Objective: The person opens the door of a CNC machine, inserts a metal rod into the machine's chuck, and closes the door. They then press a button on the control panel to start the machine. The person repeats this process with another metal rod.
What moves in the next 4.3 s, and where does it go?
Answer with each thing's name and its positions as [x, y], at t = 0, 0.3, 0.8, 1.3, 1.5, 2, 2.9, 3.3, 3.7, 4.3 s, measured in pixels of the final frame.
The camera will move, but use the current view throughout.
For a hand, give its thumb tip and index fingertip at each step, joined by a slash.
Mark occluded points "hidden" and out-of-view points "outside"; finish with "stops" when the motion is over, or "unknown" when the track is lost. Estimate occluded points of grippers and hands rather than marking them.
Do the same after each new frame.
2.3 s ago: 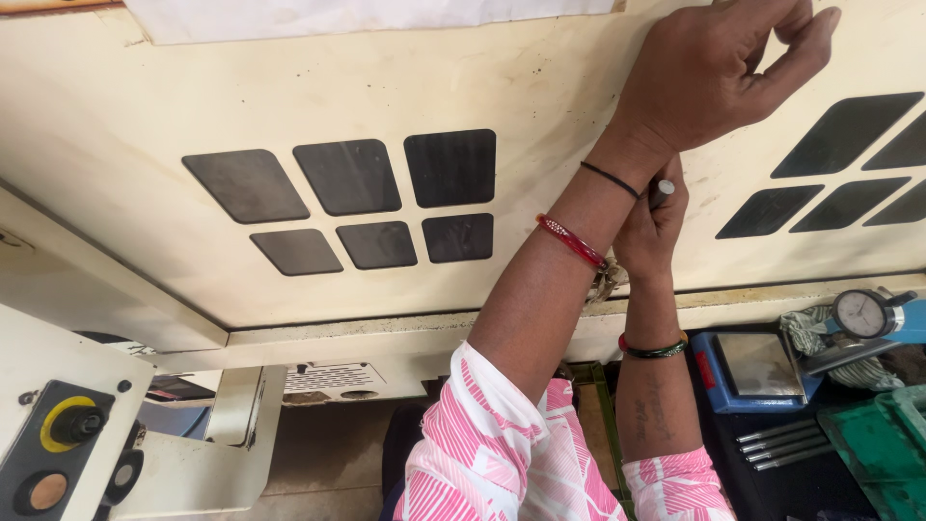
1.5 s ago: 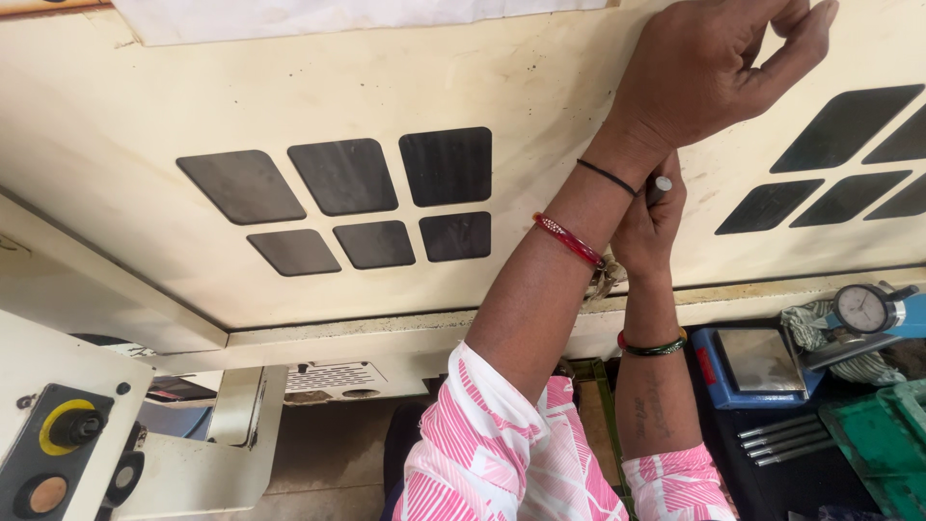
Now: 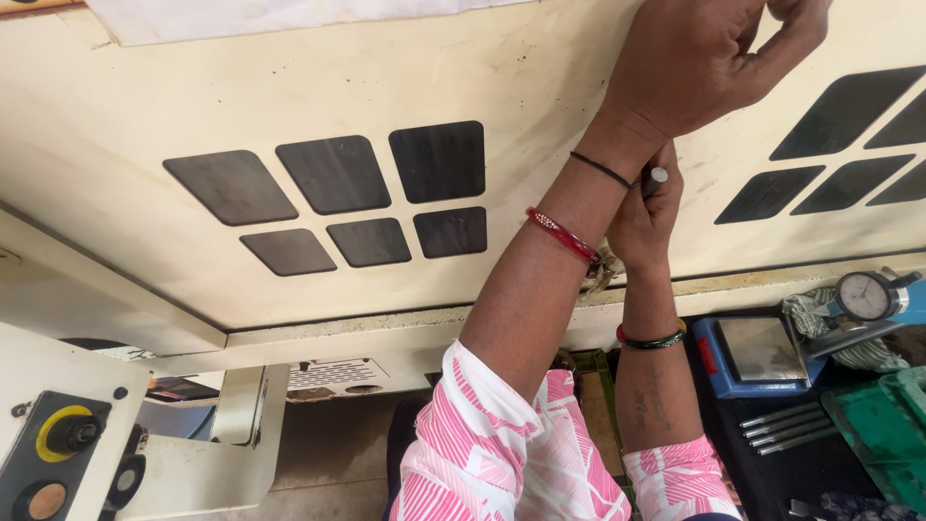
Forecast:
left hand: [833, 6]/[785, 29] outside/[775, 30] [819, 3]/[771, 36] [822, 17]/[778, 26] [825, 16]/[782, 27] [827, 11]/[769, 40] [831, 6]/[775, 44] [832, 6]/[776, 41] [828, 2]/[775, 38] [841, 23]/[804, 38]

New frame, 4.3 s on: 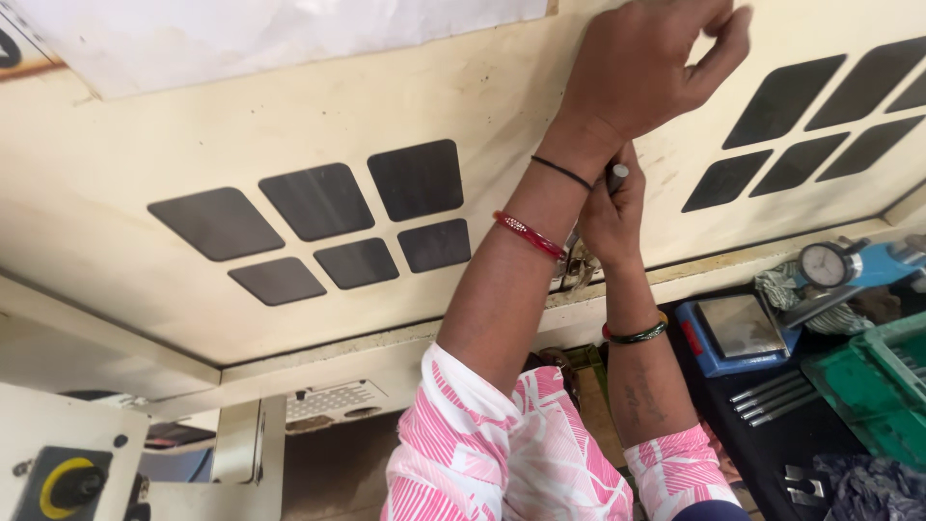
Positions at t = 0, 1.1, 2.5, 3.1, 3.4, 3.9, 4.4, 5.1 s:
cream sliding machine door with paper sheet: [363, 188] [114, 231] outside stops
steel rod blank: [618, 175] [451, 233] [352, 161] [335, 130] [355, 129] [323, 131] [322, 132] [308, 137]
machined steel rod: hidden hidden [334, 143] [337, 157] [369, 138] [336, 154] [326, 177] [326, 189]
left hand: [744, 19]/[716, 34] [274, 84]/[262, 124] outside outside outside outside outside outside
right hand: [593, 155]/[584, 139] [496, 200]/[484, 206] [349, 124]/[374, 126] [326, 113]/[352, 123] [372, 108]/[395, 105] [331, 123]/[353, 106] [313, 136]/[336, 125] [301, 153]/[325, 130]

